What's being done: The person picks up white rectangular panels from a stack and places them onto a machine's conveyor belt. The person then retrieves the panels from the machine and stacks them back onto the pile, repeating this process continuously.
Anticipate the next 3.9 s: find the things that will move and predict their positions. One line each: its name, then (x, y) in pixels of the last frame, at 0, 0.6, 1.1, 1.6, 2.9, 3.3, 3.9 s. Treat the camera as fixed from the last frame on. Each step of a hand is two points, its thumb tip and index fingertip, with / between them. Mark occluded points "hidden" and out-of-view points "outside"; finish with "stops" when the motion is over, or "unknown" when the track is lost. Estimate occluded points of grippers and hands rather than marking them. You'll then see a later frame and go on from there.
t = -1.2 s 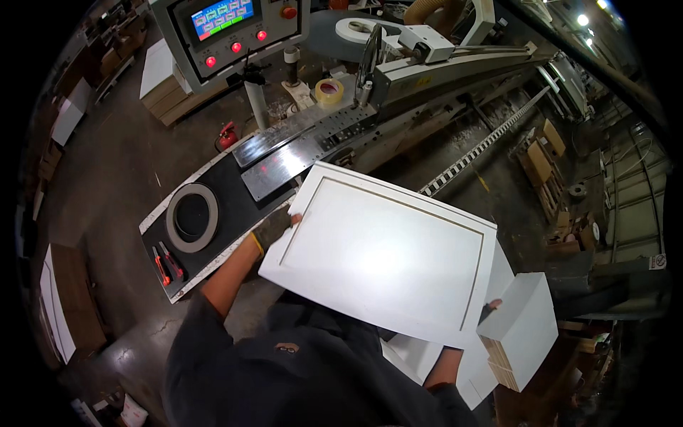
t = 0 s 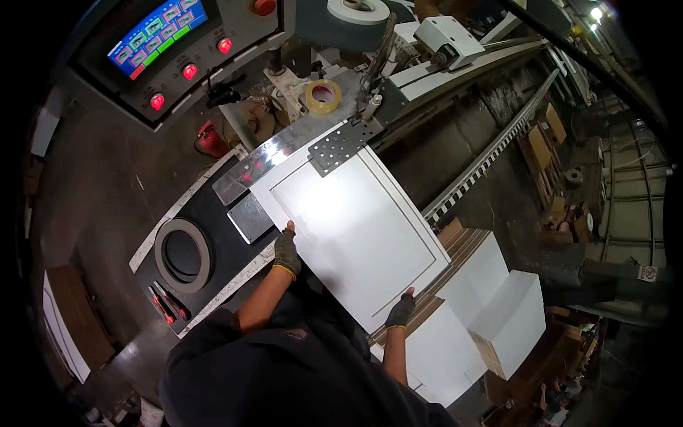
white rectangular door panel: (350, 230) (361, 220) (390, 206) (424, 181) (538, 91) stops
white rectangular door panel: (438, 358) (438, 358) (438, 358) (438, 358) (429, 349) (458, 349) (453, 350)
left hand: (289, 221)/(293, 228) (300, 216)/(299, 228) (327, 185)/(328, 198) (361, 145)/(375, 150) (405, 298)/(394, 298) (438, 293)/(427, 291) (414, 361)/(430, 328)
right hand: (412, 289)/(403, 301) (419, 282)/(409, 290) (438, 254)/(426, 257) (410, 310)/(419, 319) (405, 374)/(401, 359) (412, 351)/(424, 349) (464, 304)/(466, 304)

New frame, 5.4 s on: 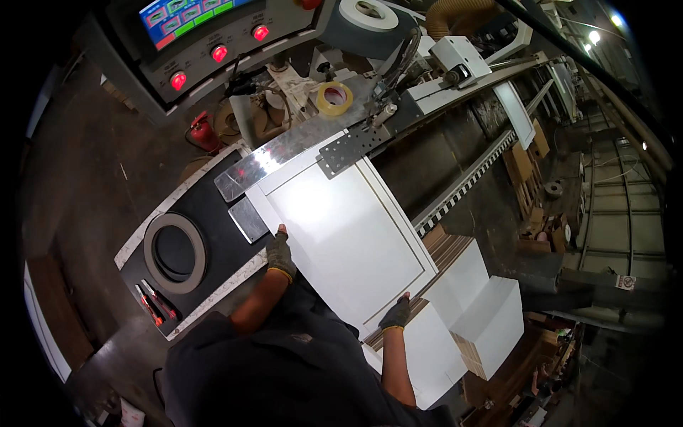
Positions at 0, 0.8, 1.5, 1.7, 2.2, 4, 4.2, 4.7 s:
white rectangular door panel: (341, 237) (373, 219) (410, 195) (417, 181) (515, 146) stops
white rectangular door panel: (425, 358) (425, 358) (425, 358) (418, 348) (411, 341) (439, 291) (415, 302) (387, 270)
left hand: (282, 227)/(283, 233) (303, 204)/(301, 216) (351, 145)/(360, 151) (349, 138)/(356, 147) (386, 266)/(383, 268) (419, 332)/(425, 291) (394, 295)/(403, 284) (344, 279)/(351, 264)
right hand: (409, 292)/(398, 291) (424, 275)/(414, 280) (399, 307)/(396, 307) (390, 346)/(382, 351) (371, 344)/(366, 343) (446, 316)/(450, 317) (461, 307)/(463, 308) (458, 363)/(439, 342)

